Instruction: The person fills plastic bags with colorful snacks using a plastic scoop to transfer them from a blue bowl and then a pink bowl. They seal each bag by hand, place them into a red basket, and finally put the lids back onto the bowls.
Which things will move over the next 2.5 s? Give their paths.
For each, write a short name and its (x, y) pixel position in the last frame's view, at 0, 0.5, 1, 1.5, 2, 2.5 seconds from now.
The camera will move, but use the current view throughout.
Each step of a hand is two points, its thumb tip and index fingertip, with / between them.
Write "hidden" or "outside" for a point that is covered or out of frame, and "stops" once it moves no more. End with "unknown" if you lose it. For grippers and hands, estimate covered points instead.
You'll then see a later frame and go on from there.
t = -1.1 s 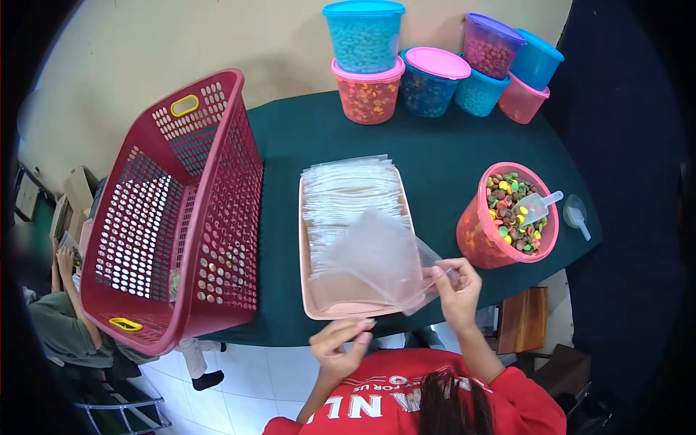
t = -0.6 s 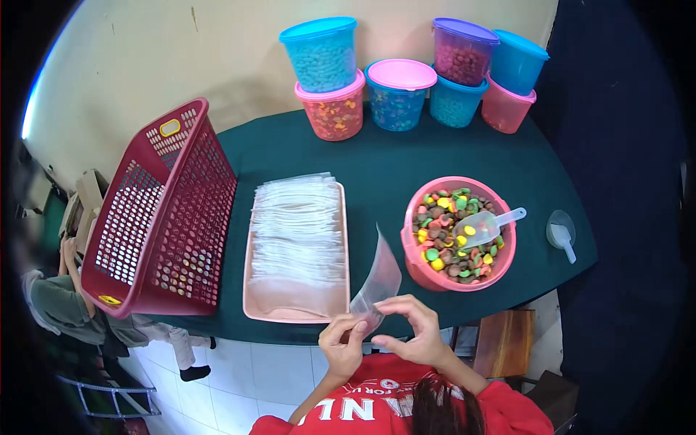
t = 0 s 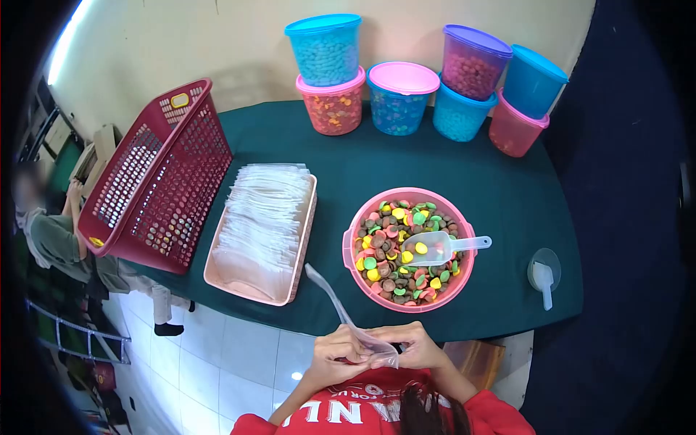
clear plastic bag: (347, 320) (344, 277) (374, 270) (376, 258) (365, 264) (368, 255)
left hand: (376, 360)/(356, 361) (372, 344)/(365, 339) (321, 259)/(294, 231) (327, 245)/(324, 233) (311, 259)/(307, 258) (307, 253)/(293, 240)
right hand: (375, 365)/(365, 337) (380, 325)/(372, 303) (423, 298)/(420, 274) (416, 283)/(411, 261) (422, 280)/(406, 255) (420, 263)/(410, 244)

